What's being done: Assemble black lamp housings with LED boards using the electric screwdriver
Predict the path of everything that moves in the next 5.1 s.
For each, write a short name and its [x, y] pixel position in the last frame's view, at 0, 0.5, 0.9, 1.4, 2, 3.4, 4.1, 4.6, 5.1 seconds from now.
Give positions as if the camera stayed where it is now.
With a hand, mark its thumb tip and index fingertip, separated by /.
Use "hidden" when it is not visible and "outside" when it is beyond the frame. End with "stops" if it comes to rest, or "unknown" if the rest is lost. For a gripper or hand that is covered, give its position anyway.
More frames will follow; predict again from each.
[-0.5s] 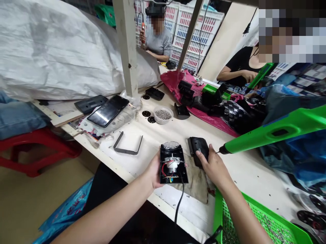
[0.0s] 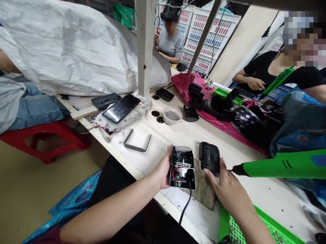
black lamp housing with lens: [182, 168] [183, 166] [185, 170] [189, 164] [186, 158] [183, 159] [186, 162] stops
LED board assembly with power cord: [181, 172] [183, 169] [184, 175] [188, 167] [183, 164] [180, 164] [185, 163] stops
left hand: [170, 143]/[192, 159] [169, 143]/[192, 159] [181, 147]/[194, 162] [180, 160]/[181, 151] [184, 171]/[185, 150] [180, 171]/[182, 149] stops
right hand: [207, 174]/[208, 164] [187, 188]/[181, 173] [190, 186]/[189, 181] [202, 186]/[199, 177] [191, 170]/[182, 160] [185, 163]/[180, 162] [195, 164]/[197, 169] stops

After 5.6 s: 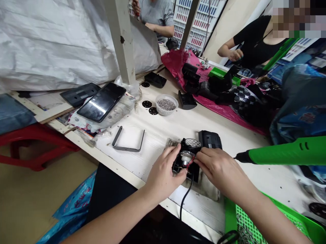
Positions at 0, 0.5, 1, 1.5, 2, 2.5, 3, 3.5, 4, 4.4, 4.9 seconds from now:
right hand: [197, 160]/[199, 166] [206, 156]/[209, 162] [202, 159]/[207, 167] [203, 162]/[207, 169] [205, 161]/[206, 169] [205, 164]/[205, 169] [206, 163]/[204, 170] [201, 163]/[204, 168] [209, 161]/[205, 161] [203, 164]/[202, 165] [207, 169]/[206, 166]

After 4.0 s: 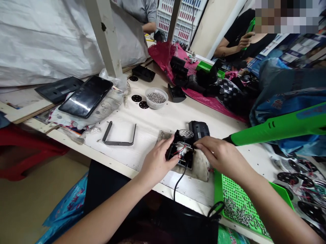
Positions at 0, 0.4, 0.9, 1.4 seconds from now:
right hand: [198, 146]/[195, 148] [193, 150]/[192, 151] [197, 154]/[196, 152] [197, 176]/[194, 164]

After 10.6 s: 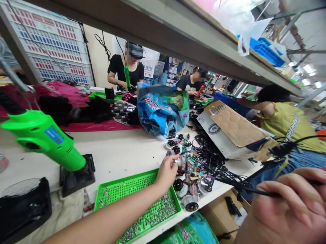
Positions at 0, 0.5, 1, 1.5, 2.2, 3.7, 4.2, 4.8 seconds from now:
LED board assembly with power cord: [177, 163] [174, 163] [174, 163] [175, 164] [175, 162] [188, 144] [175, 164] outside
left hand: [176, 165]/[179, 157] [169, 163]/[173, 158] [175, 166]/[174, 159] [171, 164]/[179, 162] [171, 163]/[179, 165] [182, 142]/[183, 136] [160, 175]/[159, 155] outside

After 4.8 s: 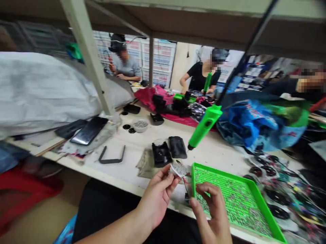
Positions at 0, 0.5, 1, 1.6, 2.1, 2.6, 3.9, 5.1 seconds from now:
black lamp housing with lens: [161, 153] [161, 153] [161, 153] [161, 153] [161, 154] [158, 161] [159, 159] [161, 160]
LED board assembly with power cord: [179, 171] [166, 172] [171, 170] [174, 169] [180, 167] [162, 151] [158, 159] [160, 159]
left hand: [174, 176]/[172, 167] [159, 176]/[159, 166] [162, 179]/[168, 165] [156, 179]/[162, 173] [155, 168]/[160, 165] [156, 172]/[150, 152] [155, 170]/[152, 152] [161, 170]/[154, 149]
right hand: [196, 201]/[199, 191] [170, 180]/[172, 178] [170, 172]/[175, 173] [170, 172]/[172, 176] [175, 171]/[177, 173] [164, 153]/[166, 154] [165, 159]/[167, 163] [168, 159]/[167, 162]

